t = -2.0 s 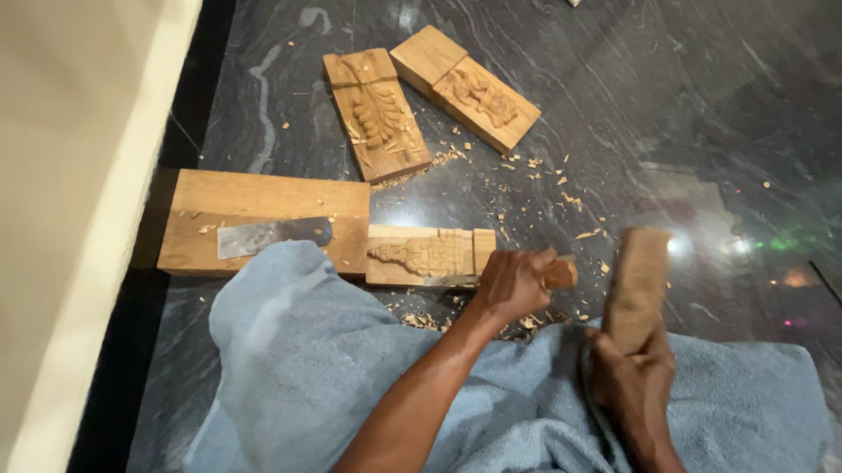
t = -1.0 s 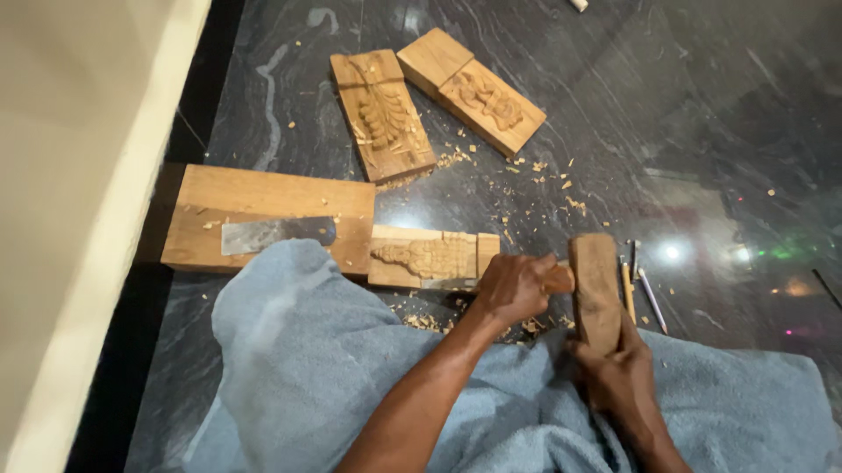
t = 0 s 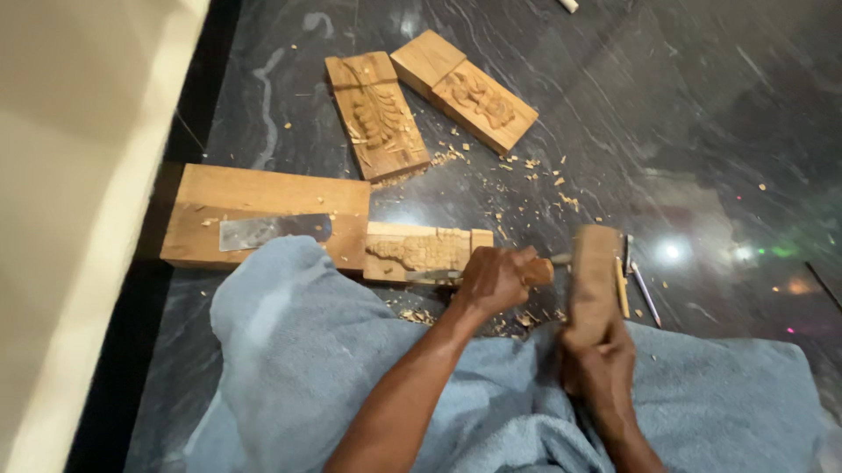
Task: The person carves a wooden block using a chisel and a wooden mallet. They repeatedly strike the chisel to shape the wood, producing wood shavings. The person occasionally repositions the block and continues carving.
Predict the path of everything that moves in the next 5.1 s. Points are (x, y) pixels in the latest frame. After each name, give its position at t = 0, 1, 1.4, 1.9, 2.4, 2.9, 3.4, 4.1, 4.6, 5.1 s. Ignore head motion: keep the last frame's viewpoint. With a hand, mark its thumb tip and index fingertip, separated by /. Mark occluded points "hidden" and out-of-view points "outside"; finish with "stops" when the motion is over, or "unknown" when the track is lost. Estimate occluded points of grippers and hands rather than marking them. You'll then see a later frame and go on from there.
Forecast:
wooden-handled chisel: (535, 272) (544, 274) (543, 277) (542, 280) (540, 269) (537, 267) (536, 271) (533, 266) (561, 285) (544, 271)
wooden mallet: (592, 289) (708, 295) (584, 293) (582, 293) (580, 286) (587, 284) (604, 284) (602, 280) (685, 286) (677, 294)
left hand: (529, 272)/(542, 264) (529, 279)/(536, 268) (528, 281)/(539, 265) (528, 285)/(536, 270) (526, 278)/(532, 261) (526, 275)/(534, 258) (523, 274)/(530, 258) (515, 271)/(523, 252) (554, 292)/(560, 279) (526, 278)/(533, 265)
right hand: (573, 330)/(587, 305) (641, 322)/(671, 318) (575, 333)/(586, 317) (566, 337)/(576, 319) (565, 337)/(583, 304) (563, 328)/(578, 298) (566, 326)/(579, 305) (559, 326)/(576, 299) (628, 324)/(656, 309) (618, 332)/(651, 319)

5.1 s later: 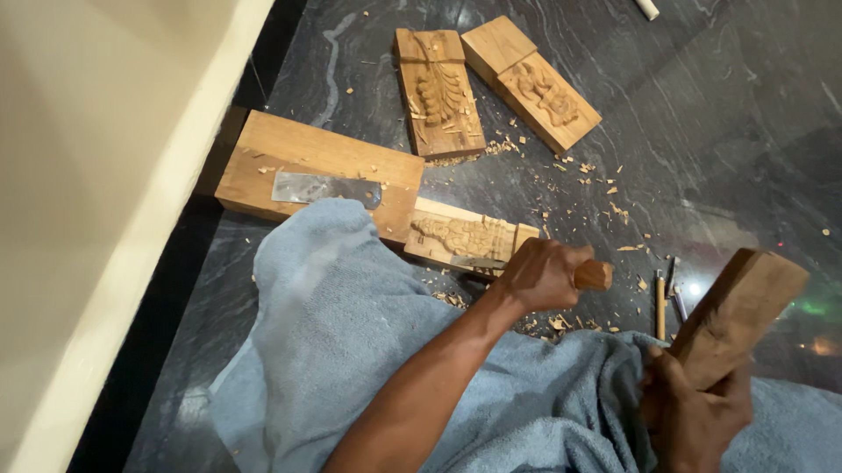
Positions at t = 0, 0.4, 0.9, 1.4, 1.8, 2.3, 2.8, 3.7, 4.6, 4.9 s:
wooden-handled chisel: (591, 275) (589, 285) (585, 286) (596, 275) (592, 268) (585, 264) (582, 257) (580, 249) (574, 250) (557, 231)
wooden mallet: (734, 321) (700, 325) (658, 318) (676, 305) (739, 316) (656, 290) (651, 280) (623, 270) (615, 267) (644, 263)
left hand: (569, 279)/(580, 268) (562, 291)/(595, 276) (562, 289)/(586, 282) (571, 285)/(590, 267) (567, 271)/(578, 261) (569, 271)/(582, 255) (565, 260)/(573, 248) (562, 250)/(572, 240) (557, 251)/(568, 234) (541, 236)/(555, 217)
right hand: (661, 348)/(700, 341) (626, 357)/(662, 341) (596, 355)/(632, 328) (614, 341)/(658, 315) (655, 337)/(677, 346) (608, 329)/(636, 308) (606, 317)/(633, 301) (598, 313)/(625, 288) stops

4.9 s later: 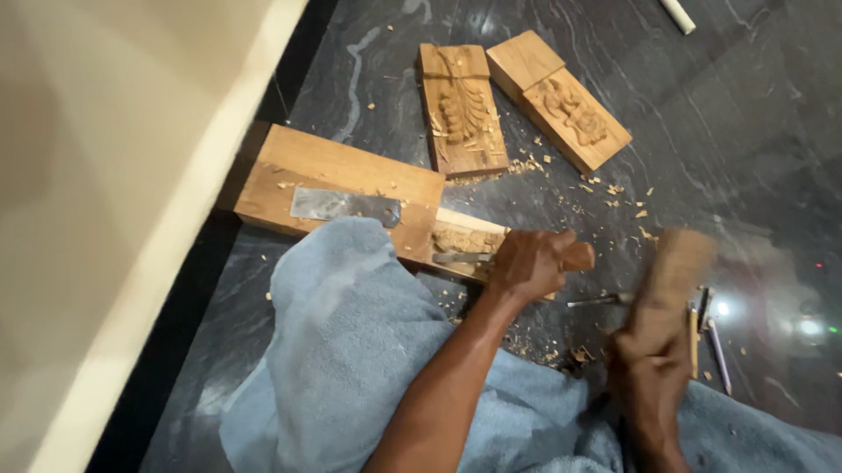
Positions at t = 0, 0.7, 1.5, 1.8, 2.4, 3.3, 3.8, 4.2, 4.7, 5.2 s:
wooden-handled chisel: (575, 256) (607, 286) (616, 288) (614, 287) (608, 292) (601, 285) (603, 307) (593, 291) (587, 297) (585, 295)
wooden mallet: (667, 294) (748, 331) (794, 351) (794, 342) (655, 311) (697, 312) (809, 352) outside (631, 319) (638, 321)
left hand: (557, 261)/(573, 242) (588, 287)/(595, 280) (599, 286)/(600, 280) (596, 284)/(602, 280) (589, 294)/(600, 280) (583, 287)/(593, 273) (585, 311)/(597, 297) (578, 286)/(589, 275) (568, 292)/(581, 284) (569, 296)/(578, 286)
right hand: (617, 341)/(642, 316) (673, 358)/(704, 356) (723, 351)/(764, 359) (712, 351)/(743, 358) (628, 356)/(651, 337) (625, 350)/(641, 350) (722, 374)/(745, 376) (765, 389)/(777, 412) (611, 363)/(637, 342) (612, 366)/(643, 342)

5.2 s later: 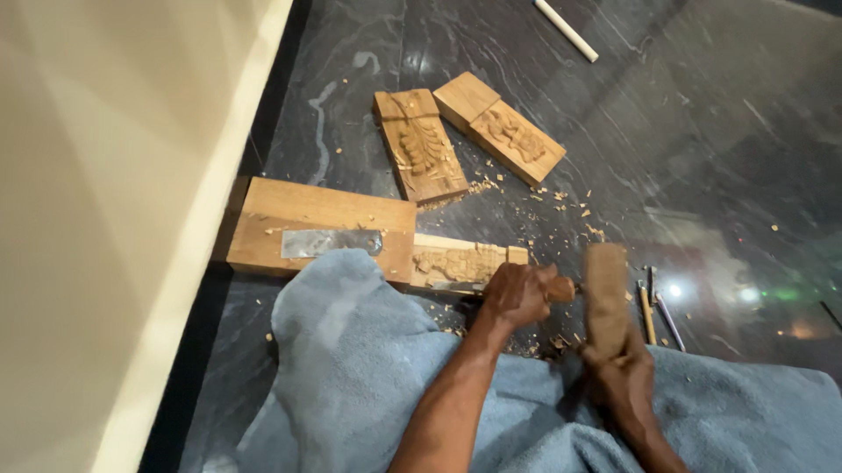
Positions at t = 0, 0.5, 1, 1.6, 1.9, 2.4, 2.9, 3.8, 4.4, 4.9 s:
wooden-handled chisel: (558, 288) (538, 278) (574, 294) (566, 276) (569, 280) (567, 280) (555, 274) (563, 263) (558, 262) (557, 258)
wooden mallet: (605, 302) (600, 304) (699, 313) (675, 297) (629, 297) (604, 298) (592, 296) (625, 276) (619, 272) (640, 261)
left hand: (545, 291)/(551, 281) (545, 280)/(537, 276) (564, 298)/(567, 284) (553, 276)/(553, 274) (548, 280)/(556, 273) (550, 281)/(557, 270) (541, 277)/(544, 267) (553, 260)/(554, 258) (547, 261)/(546, 252) (541, 266)/(546, 251)
right hand: (591, 344)/(612, 320) (586, 348)/(604, 324) (647, 345)/(671, 334) (622, 337)/(655, 322) (587, 342)/(614, 313) (587, 344)/(605, 318) (587, 337)/(608, 308) (601, 318)/(638, 289) (594, 314)/(614, 293) (597, 300)/(623, 287)

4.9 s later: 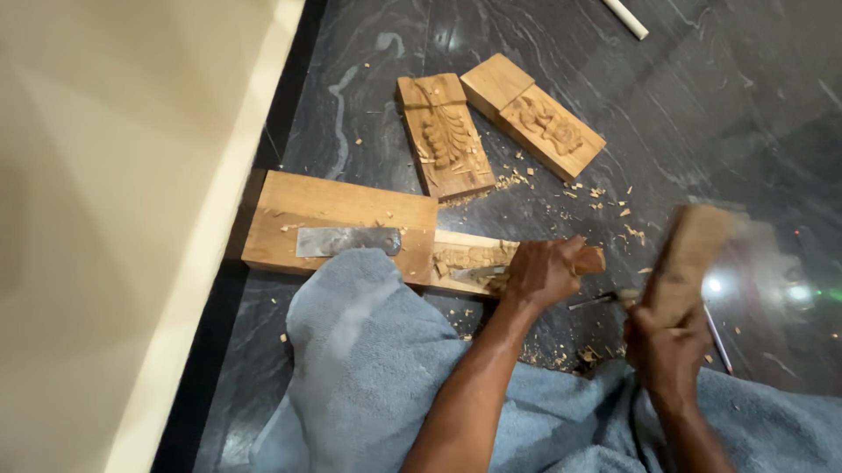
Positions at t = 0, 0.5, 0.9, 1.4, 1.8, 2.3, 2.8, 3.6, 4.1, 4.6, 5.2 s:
wooden-handled chisel: (587, 260) (582, 260) (576, 260) (607, 281) (591, 285) (590, 288) (587, 293) (583, 286) (566, 277) (597, 300) (586, 294)
wooden mallet: (683, 268) (676, 271) (653, 274) (656, 285) (762, 323) (769, 313) (674, 303) (677, 294) (685, 295) (826, 370) (637, 312)
left hand: (569, 268)/(575, 252) (567, 264)/(573, 249) (561, 260)/(564, 257) (592, 287)/(597, 277) (583, 282)/(582, 277) (573, 289)/(578, 282) (569, 289)/(578, 281) (567, 293)/(572, 284) (556, 291)/(560, 274) (578, 300)/(585, 288) (568, 297)/(579, 288)
right hand: (630, 309)/(660, 295) (626, 315)/(629, 312) (622, 320)/(638, 295) (614, 324)/(635, 311) (696, 359)/(720, 354) (685, 354)/(721, 344) (622, 345)/(649, 333) (625, 336)/(634, 337) (636, 344)/(664, 323) (771, 361)/(755, 394) (621, 366)/(650, 330)

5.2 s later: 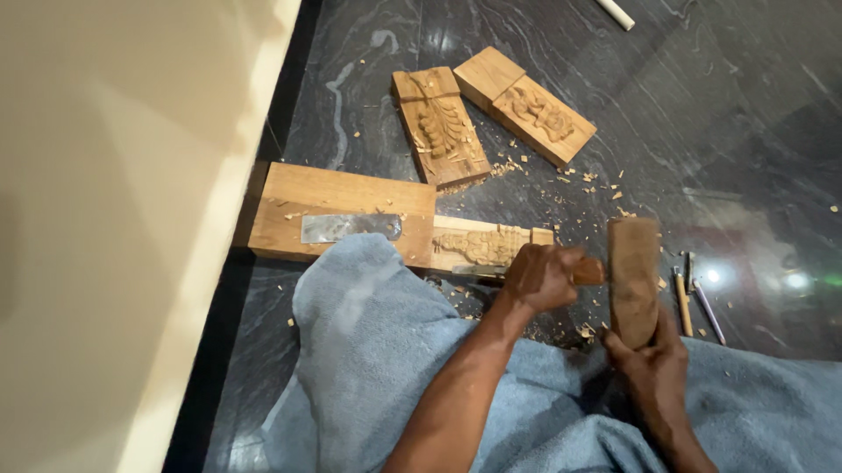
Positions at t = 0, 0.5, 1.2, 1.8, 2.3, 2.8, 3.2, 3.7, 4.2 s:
wooden-handled chisel: (585, 271) (582, 276) (598, 276) (580, 269) (581, 274) (573, 273) (569, 266) stops
wooden mallet: (634, 284) (621, 290) (744, 288) (639, 285) (674, 290) (667, 278) (696, 265) (604, 283) (635, 275)
left hand: (568, 275)/(578, 265) (569, 279)/(580, 259) (588, 283)/(594, 268) (566, 272)/(573, 263) (564, 271)/(568, 267) (557, 268)/(563, 265) (551, 270)/(558, 263) (551, 265)/(555, 259) (549, 269)/(552, 262)
right hand: (621, 335)/(648, 300) (611, 339)/(635, 325) (669, 324)/(701, 315) (616, 330)/(633, 325) (629, 318)/(638, 313) (619, 325)/(645, 308) (635, 315)/(651, 308) (611, 315)/(621, 301) (592, 322)/(613, 312)

